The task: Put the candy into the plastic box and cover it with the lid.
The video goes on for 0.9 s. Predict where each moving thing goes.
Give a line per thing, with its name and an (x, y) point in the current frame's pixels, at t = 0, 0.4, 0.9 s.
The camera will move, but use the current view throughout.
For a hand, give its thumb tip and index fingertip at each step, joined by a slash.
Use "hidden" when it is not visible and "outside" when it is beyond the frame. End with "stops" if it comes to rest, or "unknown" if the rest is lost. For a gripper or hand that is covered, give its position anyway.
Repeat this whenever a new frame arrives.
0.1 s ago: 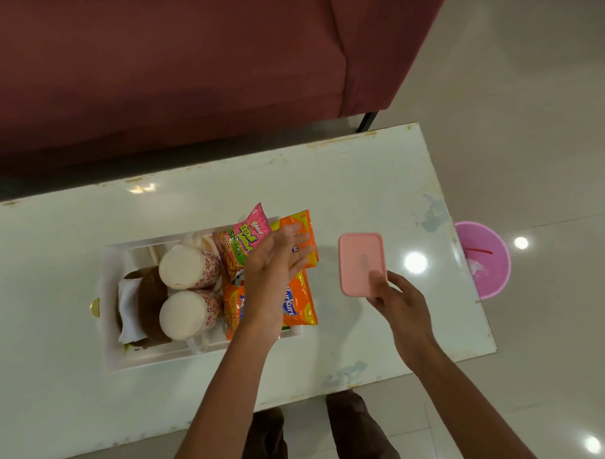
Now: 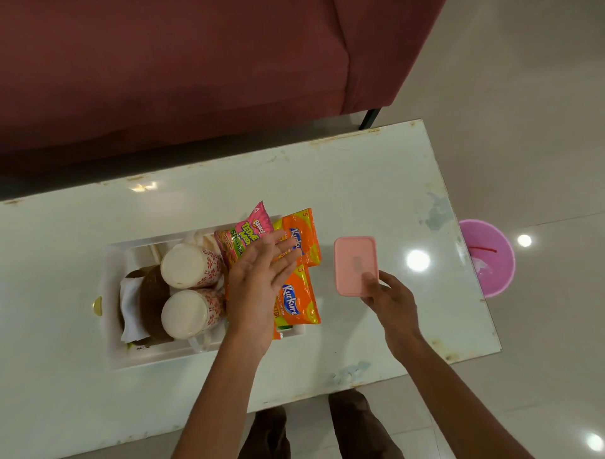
pink rectangular plastic lid: (355, 266) (344, 271) (342, 272)
left hand: (274, 238)/(286, 233) (251, 258)/(262, 246) (247, 265)/(258, 250)
right hand: (365, 273)/(369, 270) (355, 275)/(358, 271) (353, 276)/(354, 273)

